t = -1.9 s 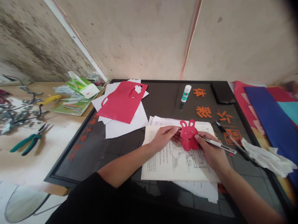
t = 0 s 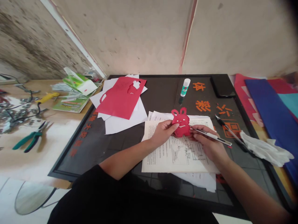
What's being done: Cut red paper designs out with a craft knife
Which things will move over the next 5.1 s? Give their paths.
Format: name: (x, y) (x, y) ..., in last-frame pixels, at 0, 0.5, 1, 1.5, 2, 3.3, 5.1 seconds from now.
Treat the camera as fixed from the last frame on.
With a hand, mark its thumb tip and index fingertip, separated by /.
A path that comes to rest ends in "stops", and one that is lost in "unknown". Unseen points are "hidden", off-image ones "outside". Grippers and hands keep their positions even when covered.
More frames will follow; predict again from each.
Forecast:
red paper rabbit cutout: (181, 123) (182, 124) (181, 124) (182, 126) (186, 127) (182, 123) (142, 96)
left hand: (180, 124)/(179, 128) (181, 124)/(179, 128) (181, 124)/(179, 128) (182, 129)/(182, 125) (182, 126)/(182, 119) (184, 130)/(183, 122) (138, 88)/(140, 86)
right hand: (192, 134)/(192, 128) (191, 134)/(191, 130) (190, 135)/(191, 129) (190, 133)/(191, 130) (193, 131)/(192, 134) (199, 127)/(197, 126) (192, 131)/(193, 129)

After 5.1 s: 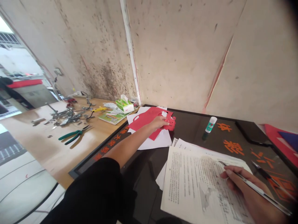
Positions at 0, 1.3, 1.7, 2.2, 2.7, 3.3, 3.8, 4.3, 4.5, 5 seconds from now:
red paper rabbit cutout: (170, 123) (179, 127) stops
silver craft knife: (256, 189) hidden hidden (297, 213) (293, 204) outside outside (283, 223) (243, 191) (237, 208)
red paper sheet with rabbit-shaped hole: (148, 121) (148, 150) (208, 220) outside outside outside outside outside (228, 194) (211, 197)
stack of printed pages: (205, 185) (205, 185) (205, 185) (173, 182) (173, 161) (177, 175) (176, 181) (177, 170) (177, 168) (176, 150)
left hand: (169, 117)/(169, 116) (167, 130)/(159, 137) outside (182, 170)/(185, 168) (201, 209)/(201, 185) outside unknown

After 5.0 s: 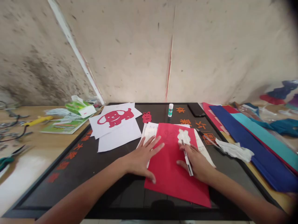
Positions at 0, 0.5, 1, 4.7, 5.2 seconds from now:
red paper rabbit cutout: (147, 117) (147, 117) (147, 117) hidden (125, 119)
silver craft knife: (187, 159) (210, 138) (223, 140) hidden hidden
red paper sheet with rabbit-shaped hole: (175, 161) (178, 160) (182, 155) (175, 135) (175, 135)
stack of printed pages: (150, 138) (146, 141) (152, 136) (153, 143) (153, 143)
left hand: (159, 184)/(164, 144) (164, 192)/(162, 156) (166, 182)/(167, 152) unknown
right hand: (181, 159)/(181, 148) (210, 134)/(209, 132) (221, 135)/(222, 133) unknown

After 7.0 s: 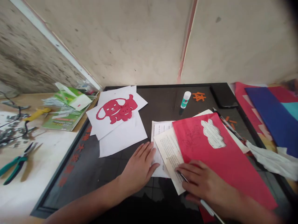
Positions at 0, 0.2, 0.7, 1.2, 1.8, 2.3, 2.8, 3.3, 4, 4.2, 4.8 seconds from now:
silver craft knife: (205, 204) (202, 208) (182, 202) (213, 169) (218, 170) (213, 124) (215, 122) (211, 120) (211, 121) (211, 123) (213, 125)
red paper sheet with rabbit-shaped hole: (218, 161) (217, 161) (205, 166) (201, 164) (202, 165) (205, 163) (206, 165) (202, 162) (202, 164) stops
stack of printed pages: (170, 154) (171, 147) (163, 145) (163, 149) (161, 140) stops
left hand: (159, 164)/(157, 149) (154, 173)/(158, 158) (154, 157)/(162, 144) (175, 159)/(168, 131) (191, 173)/(185, 145) (200, 161)/(190, 148) (198, 160)/(193, 140) stops
right hand: (187, 188)/(184, 185) (184, 179)/(179, 181) (167, 176)/(167, 177) (197, 163)/(193, 153) (203, 163)/(197, 152) (196, 121)/(193, 124) (197, 124)/(196, 124) (196, 121)/(197, 126) (195, 121)/(196, 127) (195, 123)/(193, 126) (197, 125)/(196, 128)

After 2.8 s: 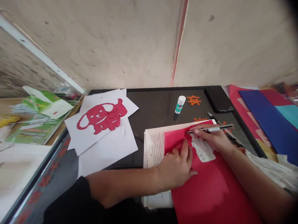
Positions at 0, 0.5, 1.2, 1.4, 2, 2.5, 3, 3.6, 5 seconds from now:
silver craft knife: (212, 129) (208, 127) (209, 128) (208, 131) (211, 133) (212, 134) (214, 134) (214, 141) (219, 152)
red paper sheet with rabbit-shaped hole: (205, 177) (200, 172) (199, 174) (200, 175) (201, 176) (200, 177) (201, 176) stops
left hand: (196, 173)/(189, 149) (195, 174)/(190, 149) (196, 174)/(190, 148) (195, 174)/(190, 149) (195, 173)/(190, 149) (196, 174)/(190, 149) (195, 174)/(190, 148) (195, 173)/(187, 143) (195, 175)/(186, 144)
right hand: (193, 131)/(192, 131) (192, 128)/(193, 134) (191, 128)/(192, 134) (190, 131)/(189, 133) (193, 133)/(192, 136) (194, 133)/(193, 136) (196, 133)/(195, 136) (194, 135)/(196, 140) (198, 142)/(200, 146)

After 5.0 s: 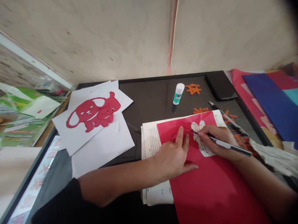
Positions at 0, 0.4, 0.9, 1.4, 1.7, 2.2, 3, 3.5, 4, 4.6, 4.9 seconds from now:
silver craft knife: (223, 144) (215, 132) (248, 154) (237, 203) (230, 197) (239, 147) (221, 149) (219, 157) (219, 158) (216, 158) (210, 169)
red paper sheet with rabbit-shaped hole: (205, 171) (206, 176) (212, 196) (207, 194) (207, 194) (207, 182) (200, 171) (201, 172) (201, 172) (212, 179) (209, 176)
stack of printed pages: (152, 143) (152, 143) (158, 189) (162, 178) (162, 178) (162, 178) (162, 178) (162, 178) (162, 178) (178, 194) (177, 194)
left hand: (197, 168)/(187, 137) (189, 159)/(186, 140) (196, 169)/(191, 152) (193, 195)/(183, 200) (201, 210)/(187, 205) (192, 161)/(188, 146) (188, 161)/(187, 144) (187, 160)/(186, 144) (186, 160)/(187, 145) (194, 179)/(189, 145) (194, 179)/(190, 147)
right hand: (199, 134)/(202, 139) (194, 127)/(199, 135) (210, 141)/(215, 148) (235, 214)/(207, 196) (227, 197)/(211, 185) (206, 138)/(206, 137) (197, 138)/(196, 138) (199, 142)/(195, 142) (199, 142)/(197, 143) (196, 143)/(195, 143) (196, 146)/(192, 147)

